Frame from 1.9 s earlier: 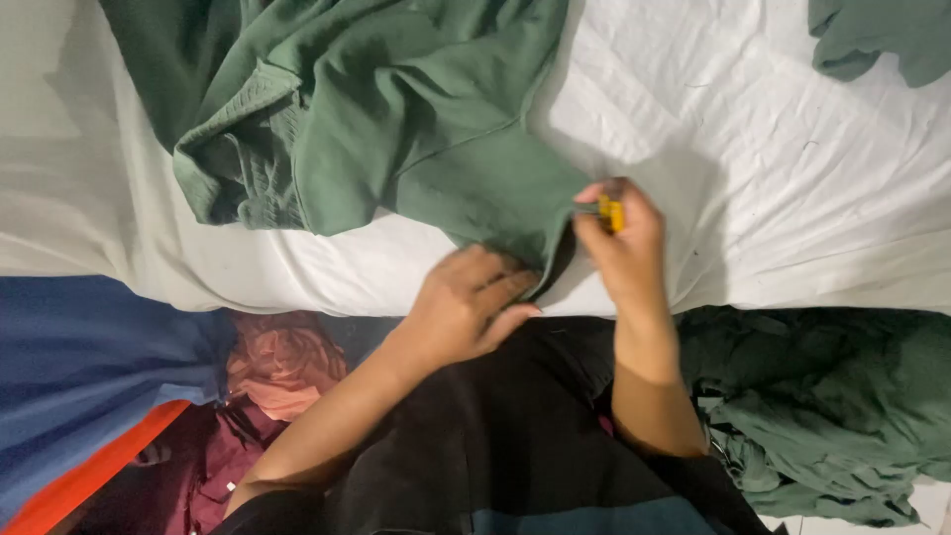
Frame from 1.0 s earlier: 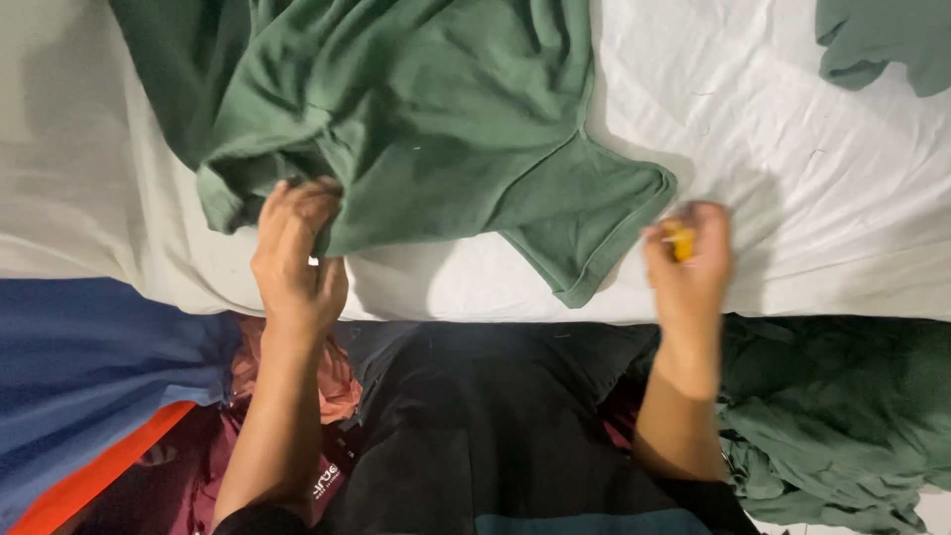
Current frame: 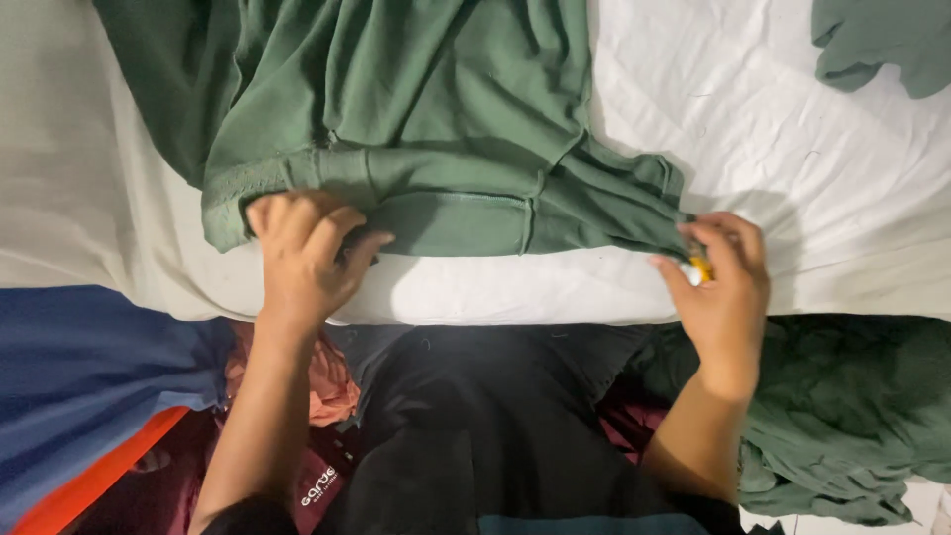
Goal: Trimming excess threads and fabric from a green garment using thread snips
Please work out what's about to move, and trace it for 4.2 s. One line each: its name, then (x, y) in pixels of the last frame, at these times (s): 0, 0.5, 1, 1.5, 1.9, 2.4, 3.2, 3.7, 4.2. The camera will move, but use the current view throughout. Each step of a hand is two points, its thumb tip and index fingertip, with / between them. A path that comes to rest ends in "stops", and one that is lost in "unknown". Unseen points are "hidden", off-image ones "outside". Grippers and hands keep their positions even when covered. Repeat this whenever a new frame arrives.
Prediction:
green collared shirt: (409, 119) (416, 78) (428, 99) (426, 136) (425, 148) (420, 150) (429, 121) (432, 145) (419, 158)
yellow thread snips: (697, 260) (766, 162) (788, 209) (577, 246) (560, 241) (562, 243) (556, 234) (596, 265) (538, 255)
left hand: (394, 226)/(356, 217) (219, 90)/(232, 87) (331, 232)/(331, 201) (422, 238)/(418, 238) (429, 224)/(429, 220) (408, 254)/(407, 263) (363, 252)/(350, 256) (363, 237)/(310, 198) (254, 316)/(238, 297)
right hand: (656, 255)/(686, 231) (735, 147)/(743, 133) (770, 188)/(768, 191) (564, 236)/(559, 230) (552, 222)/(544, 227) (562, 228)/(545, 230) (537, 218)/(542, 223) (572, 239)/(577, 242) (522, 227)/(524, 234)

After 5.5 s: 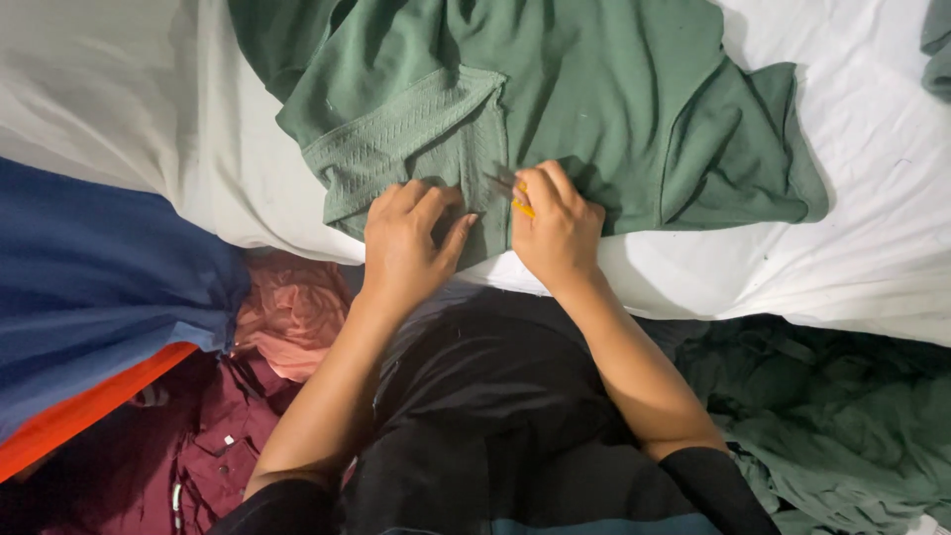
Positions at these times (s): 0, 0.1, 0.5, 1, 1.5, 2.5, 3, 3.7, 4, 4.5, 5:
yellow thread snips: (513, 196) (530, 201) (510, 208) (535, 208) (543, 212) (581, 249) (497, 200) (550, 241) (542, 243) (544, 274) (528, 260)
left hand: (473, 222)/(458, 204) (469, 219)/(456, 206) (470, 227)/(447, 214) (470, 225)/(447, 212) (471, 226)/(448, 212) (472, 225)/(446, 213) (482, 204)/(473, 172) (499, 221)/(501, 194) (519, 220)/(519, 218) (508, 215)/(505, 216) (515, 215)/(509, 216)
right hand: (518, 189)/(518, 183) (532, 190)/(533, 184) (503, 198)/(512, 191) (528, 192)/(531, 194) (543, 190)/(543, 197) (568, 228)/(570, 245) (506, 198)/(516, 196) (545, 232)/(547, 232) (532, 228)/(537, 231) (553, 261)/(522, 256) (538, 254)/(509, 263)

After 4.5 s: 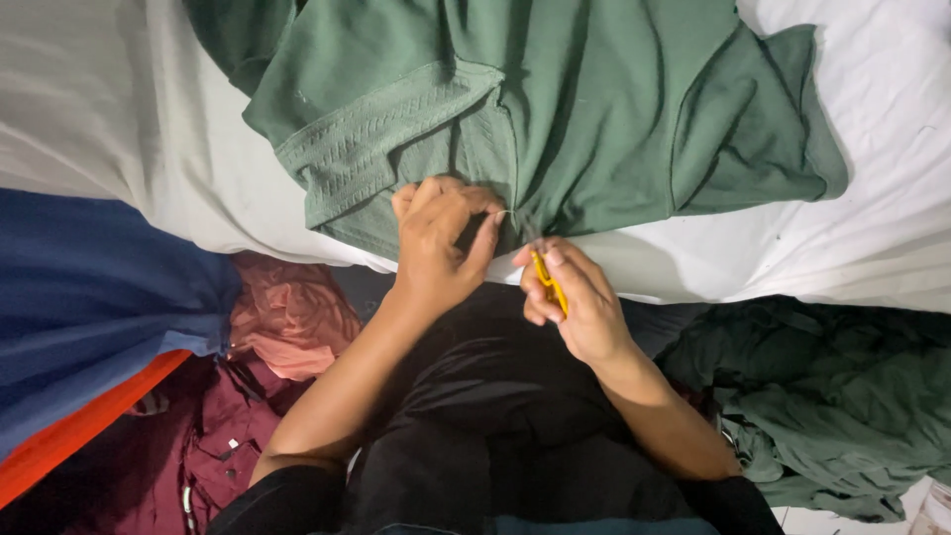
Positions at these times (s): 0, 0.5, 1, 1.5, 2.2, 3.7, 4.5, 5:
yellow thread snips: (544, 272) (527, 257) (528, 256) (601, 232) (561, 189) (590, 282) (621, 297) (540, 267)
left hand: (502, 214)/(499, 215) (510, 215)/(504, 216) (512, 217)/(508, 219) (459, 324)/(438, 323) (464, 228)/(454, 216) (465, 222)/(456, 187) (485, 244)/(476, 198) (465, 226)/(473, 211)
right hand: (553, 257)/(519, 253) (536, 251)/(506, 261) (537, 249)/(511, 262) (592, 244)/(576, 232) (534, 179)/(548, 180) (543, 264)/(551, 245) (592, 281)/(589, 294) (528, 249)/(536, 254)

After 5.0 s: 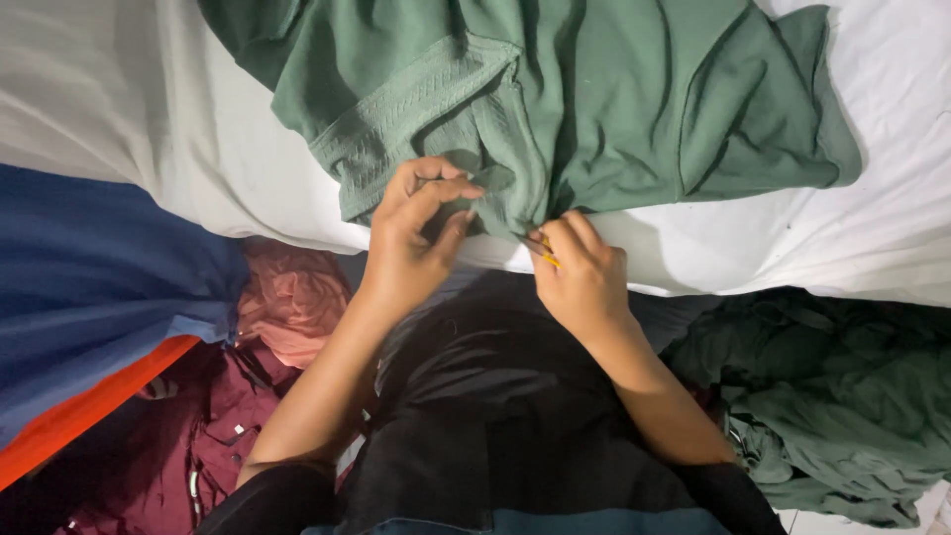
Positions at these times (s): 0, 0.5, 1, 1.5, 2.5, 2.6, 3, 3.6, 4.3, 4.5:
green collared shirt: (520, 101) (526, 90) (517, 63) (494, 59) (485, 57) (486, 56) (488, 57) (483, 16) (504, 14) (501, 30)
yellow thread snips: (544, 253) (590, 255) (565, 211) (542, 195) (520, 216) (521, 216) (523, 208) (574, 219) (558, 217) (569, 220)
left hand: (468, 209)/(477, 192) (480, 228)/(502, 214) (507, 177)/(502, 158) (490, 160)/(492, 164) (477, 167)/(476, 173) (477, 169)/(476, 175) (483, 173)/(482, 179) (501, 239)/(499, 242) (450, 244)/(447, 227) (482, 305)/(460, 302)
right hand: (533, 234)/(540, 240) (551, 252)/(541, 260) (525, 203)/(513, 208) (534, 206)/(514, 199) (526, 209)/(500, 212) (527, 211)/(501, 213) (523, 200)/(499, 206) (576, 224)/(549, 215) (508, 225)/(547, 195) (544, 204)/(557, 197)

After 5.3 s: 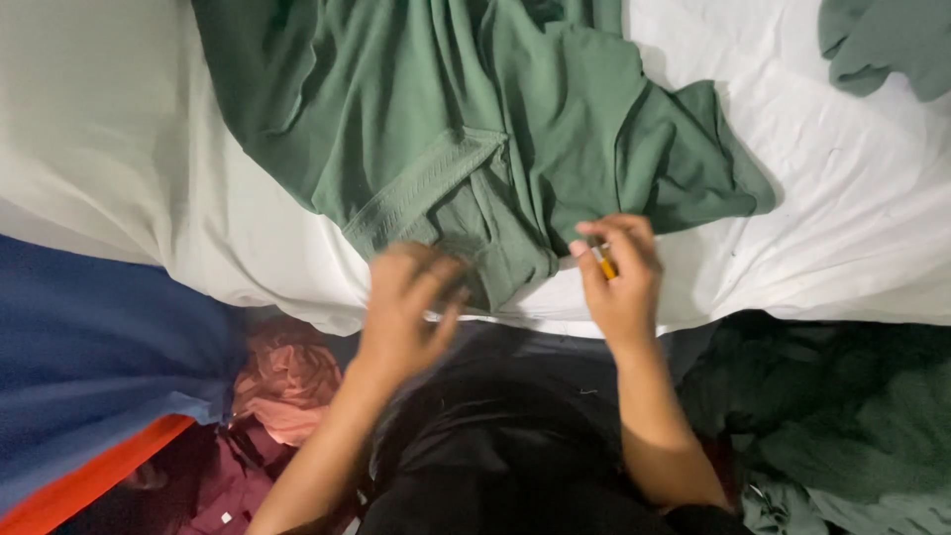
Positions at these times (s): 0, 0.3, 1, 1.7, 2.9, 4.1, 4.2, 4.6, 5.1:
green collared shirt: (468, 134) (471, 135) (471, 133) (466, 125) (462, 131) (450, 136) (448, 138) (445, 137) (439, 138)
yellow thread snips: (603, 262) (619, 241) (608, 197) (606, 168) (583, 170) (508, 247) (514, 229) (481, 166) (415, 174)
left hand: (464, 291)/(464, 262) (365, 251)/(372, 236) (315, 236)/(309, 202) (477, 268)/(468, 265) (401, 205)/(389, 178) (384, 274)/(371, 272) (363, 260)/(347, 248) (332, 211)/(317, 187) (362, 216)/(337, 188)
right hand: (578, 238)/(584, 229) (609, 227)/(611, 220) (595, 181)/(595, 176) (577, 158)/(581, 158) (571, 158)/(580, 168) (497, 242)/(492, 233) (492, 217)/(492, 206) (473, 162)/(482, 144) (416, 167)/(407, 161)

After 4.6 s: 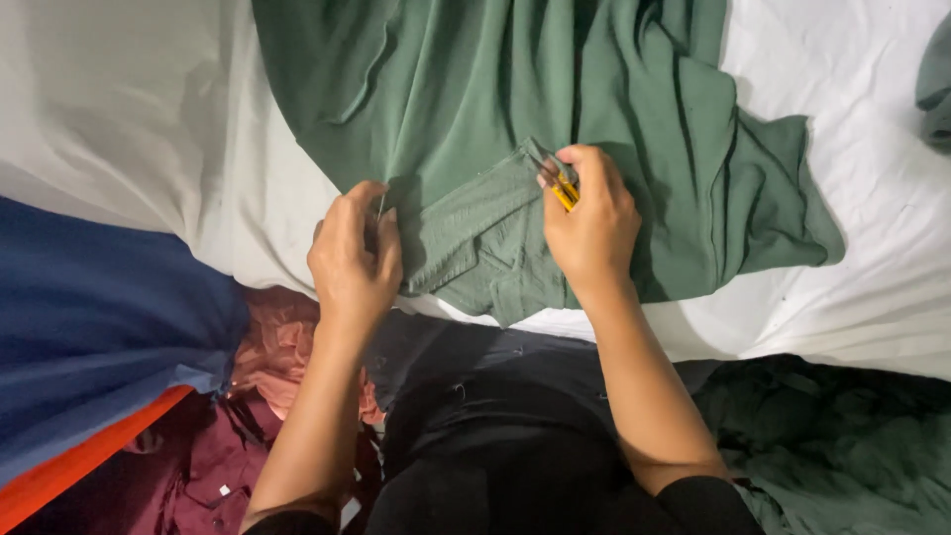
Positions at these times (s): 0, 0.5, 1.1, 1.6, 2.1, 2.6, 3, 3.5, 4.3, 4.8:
green collared shirt: (528, 149) (522, 149) (524, 149) (523, 145) (526, 148) (527, 152) (534, 154) (540, 162) (544, 155) (550, 129)
yellow thread snips: (557, 183) (488, 184) (583, 260) (665, 194) (754, 210) (674, 210) (748, 196) (654, 359) (674, 276) (619, 250)
left hand: (391, 213)/(382, 188) (423, 221)/(401, 189) (404, 215)/(400, 190) (396, 212)/(398, 212) (382, 218)/(384, 225) (455, 261)/(455, 256) (527, 281)/(533, 258) (537, 303)/(537, 290) (489, 284)/(471, 265) (376, 202)/(385, 167)
right hand: (548, 176)/(565, 160) (489, 176)/(483, 170) (543, 249)/(560, 280) (645, 178)/(652, 188) (719, 187)/(711, 189) (659, 187)/(672, 192) (717, 188)/(713, 194) (615, 369)/(615, 362) (655, 258)/(654, 243) (616, 251)/(615, 219)

